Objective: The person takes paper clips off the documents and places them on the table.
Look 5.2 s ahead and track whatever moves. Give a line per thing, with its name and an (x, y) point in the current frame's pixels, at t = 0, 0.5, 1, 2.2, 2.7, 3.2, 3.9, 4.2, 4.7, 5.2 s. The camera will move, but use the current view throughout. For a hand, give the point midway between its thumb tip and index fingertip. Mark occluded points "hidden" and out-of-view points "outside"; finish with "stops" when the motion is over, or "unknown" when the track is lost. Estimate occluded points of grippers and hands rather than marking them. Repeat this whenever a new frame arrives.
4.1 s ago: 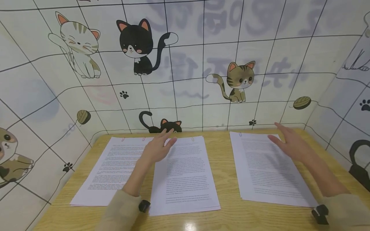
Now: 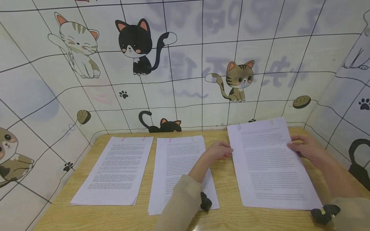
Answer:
stack of printed papers: (269, 163) (268, 162) (263, 160) (234, 158) (221, 163) (210, 169) (200, 174) (197, 175) (197, 177) (196, 178)
yellow paper clip: (272, 123) (273, 119) (266, 114) (244, 111) (233, 114) (226, 121) (219, 125) (219, 126) (221, 129) (224, 133)
blue paper clip: (239, 127) (238, 123) (232, 118) (208, 111) (196, 115) (187, 121) (179, 126) (177, 128) (178, 129) (181, 131)
left hand: (235, 150) (236, 148) (236, 143) (208, 138) (195, 143) (185, 152) (178, 153) stops

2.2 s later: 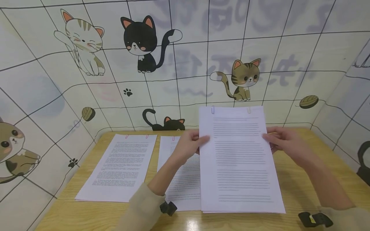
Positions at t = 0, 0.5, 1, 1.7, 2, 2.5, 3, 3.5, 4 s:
stack of printed papers: (239, 158) (225, 162) (214, 168) (204, 173) (201, 175) (201, 176) (200, 178) stops
yellow paper clip: (249, 110) (238, 113) (231, 120) (224, 125) (223, 126) (225, 129) (229, 133) (229, 135) (231, 134)
blue paper clip: (213, 110) (201, 114) (191, 120) (183, 125) (181, 126) (183, 128) (185, 130) (186, 131) (186, 133)
left hand: (213, 137) (200, 143) (189, 151) (181, 152) stops
right hand: (265, 135) (253, 140) (243, 143) (234, 150) (232, 150) (237, 139) (236, 133) (233, 135) (234, 136)

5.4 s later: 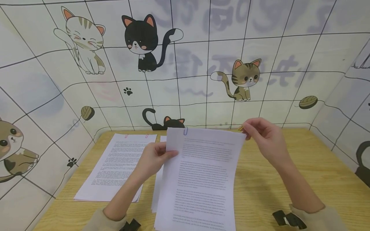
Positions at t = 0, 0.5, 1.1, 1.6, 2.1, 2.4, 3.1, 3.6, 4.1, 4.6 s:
stack of printed papers: (199, 178) (198, 178) (197, 177) (196, 177) (195, 176) (192, 175) (187, 174) stops
yellow paper clip: (242, 128) (244, 127) (248, 134) (250, 145) (247, 158) (243, 164) (233, 181) (234, 192) (236, 195) (237, 196)
blue paper clip: (186, 132) (184, 131) (183, 130) (182, 129) (181, 128) (178, 128) (173, 126) (173, 127) (175, 128) (173, 126)
left hand: (180, 153) (179, 152) (178, 152) (178, 151) (177, 151) (173, 150) (169, 148) stops
right hand: (246, 128) (249, 126) (252, 132) (253, 142) (250, 156) (245, 162) (235, 178) (236, 189) (237, 193) (237, 194)

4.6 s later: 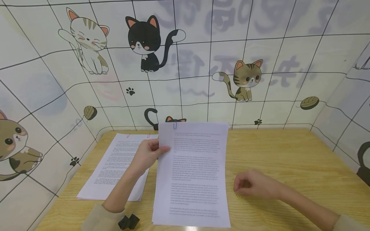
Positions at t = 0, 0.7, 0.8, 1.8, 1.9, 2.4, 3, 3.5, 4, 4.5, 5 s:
right hand: (239, 194) (240, 179) (240, 178) (242, 140) (241, 138) (229, 129) (209, 123) (196, 120) (184, 123) stops

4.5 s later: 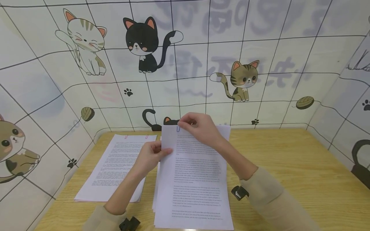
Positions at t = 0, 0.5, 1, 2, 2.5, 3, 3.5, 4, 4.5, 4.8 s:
stack of printed papers: (194, 175) (194, 175) (193, 175) (193, 175) (192, 175) (190, 173) (187, 171) stops
blue paper clip: (179, 128) (179, 128) (182, 124) (201, 120) (213, 128) (225, 135) (234, 147) (232, 164) (232, 178) (232, 186)
left hand: (174, 150) (175, 150) (175, 151) (175, 150) (174, 150) (171, 149) (169, 147) stops
right hand: (181, 124) (182, 124) (185, 120) (204, 118) (216, 125) (227, 132) (235, 147) (233, 164) (233, 179) (232, 185)

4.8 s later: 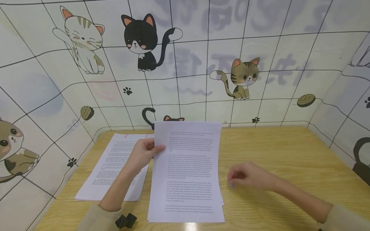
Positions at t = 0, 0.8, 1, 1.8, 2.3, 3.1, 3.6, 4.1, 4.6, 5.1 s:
stack of printed papers: (186, 170) (186, 170) (186, 170) (186, 170) (188, 171) (192, 167) (198, 163) (210, 156) (226, 152) (241, 147)
blue paper clip: (232, 185) (231, 195) (230, 195) (231, 196) (231, 196) (231, 196) hidden hidden hidden hidden
left hand: (168, 146) (168, 146) (168, 147) (168, 147) (169, 147) (170, 144) (173, 143) (183, 145) (195, 145) (211, 140)
right hand: (232, 185) (230, 193) (230, 191) (230, 163) (229, 147) (221, 151) (225, 147) (236, 139) (252, 133) (266, 126)

